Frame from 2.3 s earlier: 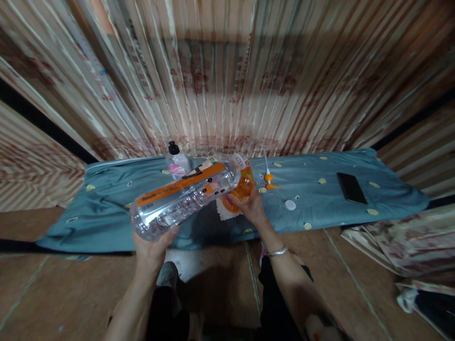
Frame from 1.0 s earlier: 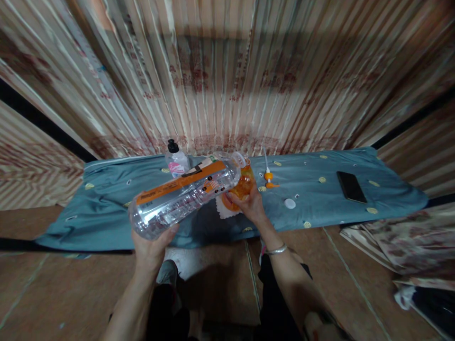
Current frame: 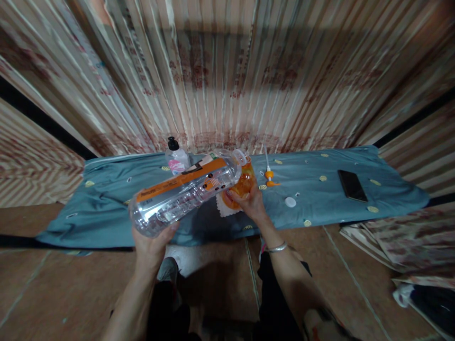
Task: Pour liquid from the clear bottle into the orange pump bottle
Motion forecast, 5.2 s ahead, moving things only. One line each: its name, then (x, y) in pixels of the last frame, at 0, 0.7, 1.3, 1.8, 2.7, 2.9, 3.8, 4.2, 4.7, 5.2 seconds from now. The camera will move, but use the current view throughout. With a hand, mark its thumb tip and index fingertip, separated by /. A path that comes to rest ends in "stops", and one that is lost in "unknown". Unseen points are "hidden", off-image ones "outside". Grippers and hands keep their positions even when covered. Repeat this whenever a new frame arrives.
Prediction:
left hand: (179, 220)/(143, 195) (179, 220)/(144, 195) (180, 221)/(152, 196) (179, 220)/(152, 199) (179, 221)/(151, 196) (179, 220)/(151, 195) (179, 219)/(151, 195) (179, 219)/(150, 195) (179, 219)/(148, 193) (180, 220)/(152, 195)

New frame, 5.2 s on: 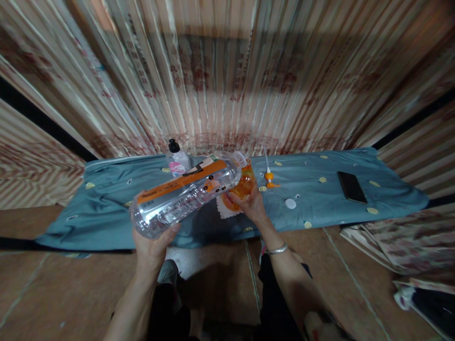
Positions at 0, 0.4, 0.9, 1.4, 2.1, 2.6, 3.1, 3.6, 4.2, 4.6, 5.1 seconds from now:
large clear bottle with orange label: (185, 195) (185, 195) (185, 195) (185, 195) (190, 197) (193, 198) stops

